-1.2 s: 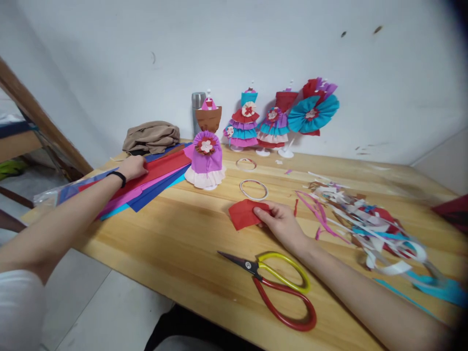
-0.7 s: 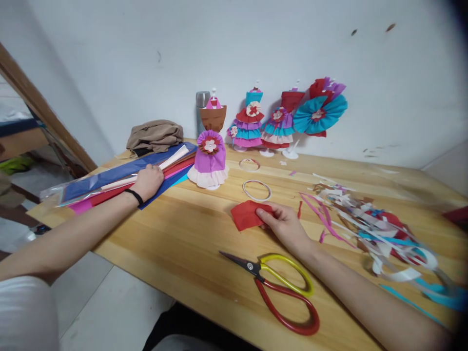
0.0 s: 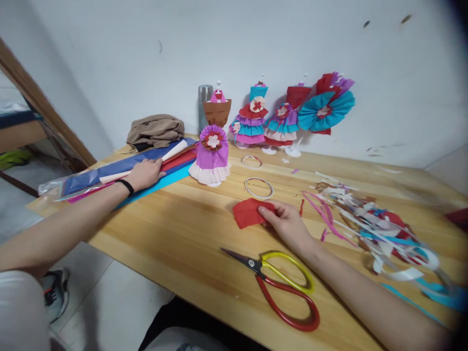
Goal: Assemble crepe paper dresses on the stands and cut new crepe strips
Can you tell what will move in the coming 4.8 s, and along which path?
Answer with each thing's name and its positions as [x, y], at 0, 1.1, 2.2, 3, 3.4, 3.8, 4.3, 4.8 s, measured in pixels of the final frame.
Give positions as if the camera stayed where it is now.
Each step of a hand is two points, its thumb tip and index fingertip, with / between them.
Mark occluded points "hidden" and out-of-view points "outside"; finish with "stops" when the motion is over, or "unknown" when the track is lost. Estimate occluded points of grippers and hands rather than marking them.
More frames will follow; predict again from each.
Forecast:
small red crepe paper piece: [249, 213] [249, 212] [253, 207] [261, 205] [274, 237] [275, 229] [263, 209] [268, 213]
pink crepe paper sheet: [91, 193] [106, 185] [143, 186] stops
stack of colored crepe paper sheets: [128, 175] [147, 158] [140, 175] stops
left hand: [166, 172]/[160, 165] [151, 149]/[150, 156] [250, 209]/[247, 193] [261, 193]/[259, 195] [267, 229]/[266, 235] [266, 222]/[270, 227] [257, 198]/[256, 197] [261, 200]/[257, 203]
right hand: [254, 207]/[254, 213] [254, 208]/[254, 215] [259, 202]/[261, 211] [273, 194]/[274, 201] [274, 192]/[270, 192] [261, 200]/[257, 199] [273, 195]/[273, 197] [270, 196]/[267, 198]

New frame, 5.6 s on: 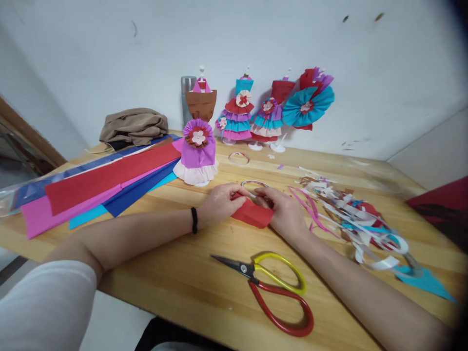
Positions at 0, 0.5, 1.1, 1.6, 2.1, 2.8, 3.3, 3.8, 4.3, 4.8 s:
thin white tape roll: [254, 189] [251, 187] [253, 188] [252, 192] [253, 192] [255, 191] [252, 187] [246, 181] stops
left hand: [242, 199]/[249, 199] [235, 189]/[241, 189] [240, 192]/[247, 189] [248, 199]/[248, 202] [244, 197]/[250, 199] [246, 200]/[250, 201] [245, 197]/[248, 199] [239, 189]/[242, 190] stops
right hand: [259, 198]/[251, 195] [266, 193]/[259, 190] [265, 195]/[259, 192] [261, 198]/[254, 197] [264, 195]/[258, 192] [265, 195]/[260, 194] [266, 197]/[259, 190] [253, 202]/[251, 200] [247, 204]/[244, 200] [250, 202]/[251, 201]

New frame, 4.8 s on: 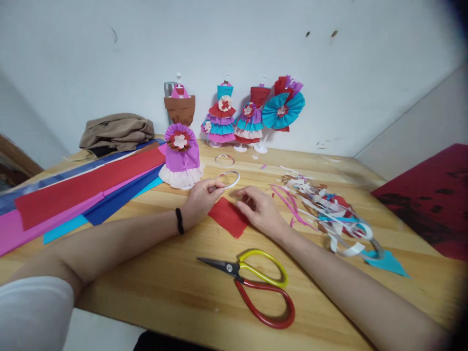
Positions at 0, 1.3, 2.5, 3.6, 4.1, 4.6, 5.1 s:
small red crepe paper piece: [229, 217] [247, 221] [249, 229] stops
thin white tape roll: [227, 180] [231, 184] [234, 190] [233, 190] [234, 185] [237, 186] [233, 183]
short white tape strip: hidden hidden hidden hidden [257, 183] [268, 177] [255, 172]
left hand: [224, 189]/[225, 190] [229, 193]/[231, 195] [235, 201]/[236, 202] [234, 200]/[235, 203] [230, 196]/[231, 198] [229, 194]/[230, 197] [228, 191]/[227, 193]
right hand: [235, 202]/[235, 201] [245, 204]/[242, 209] [240, 198]/[243, 202] [246, 197]/[244, 201] [271, 181]/[270, 185] [279, 176]/[282, 180] [268, 207]/[272, 207]

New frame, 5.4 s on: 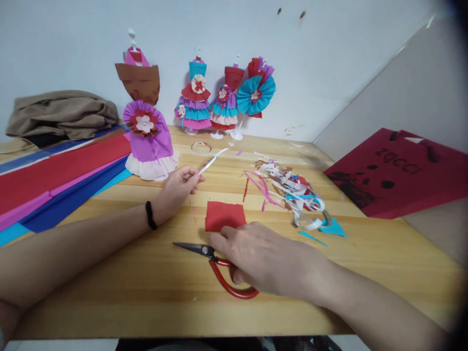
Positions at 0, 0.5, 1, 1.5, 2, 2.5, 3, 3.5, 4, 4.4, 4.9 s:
red and yellow scissors: [221, 262] [244, 220] [248, 195] [249, 180] [250, 180] [252, 175] [221, 252] [191, 259] stops
thin white tape roll: [204, 169] [203, 167] [206, 164] [213, 169] [214, 170] [204, 163] [199, 163] [202, 167] stops
short white tape strip: [221, 152] [217, 148] [222, 143] [235, 147] hidden hidden hidden hidden hidden hidden hidden
left hand: [202, 176]/[201, 180] [203, 175]/[201, 178] [204, 176]/[205, 179] [209, 182]/[211, 184] [210, 183]/[211, 187] [203, 176]/[204, 179] [200, 174]/[201, 175] [203, 178]/[202, 178] [204, 179]/[204, 179] [204, 181]/[205, 180] [205, 184]/[207, 182]
right hand: [235, 259]/[219, 257] [240, 227]/[215, 196] unknown

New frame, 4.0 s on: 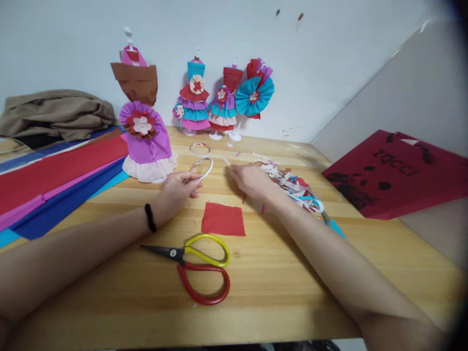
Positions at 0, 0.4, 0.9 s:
right hand: [234, 175]/[230, 174] [247, 181]/[238, 187] [231, 174]/[214, 164]

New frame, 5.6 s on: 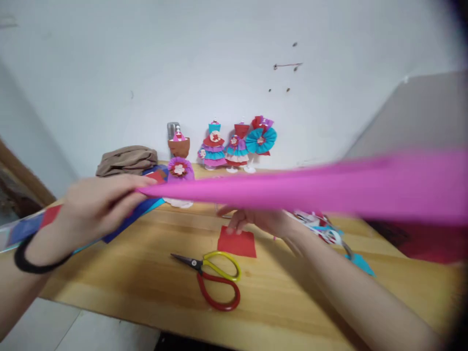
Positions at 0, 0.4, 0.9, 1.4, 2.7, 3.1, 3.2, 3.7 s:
pink crepe paper sheet: hidden [293, 265] [281, 292] [277, 216] [188, 233] [183, 250] [180, 259] [191, 242]
right hand: [234, 197]/[220, 213] [281, 255]/[240, 219] [319, 279]/[260, 255] unknown

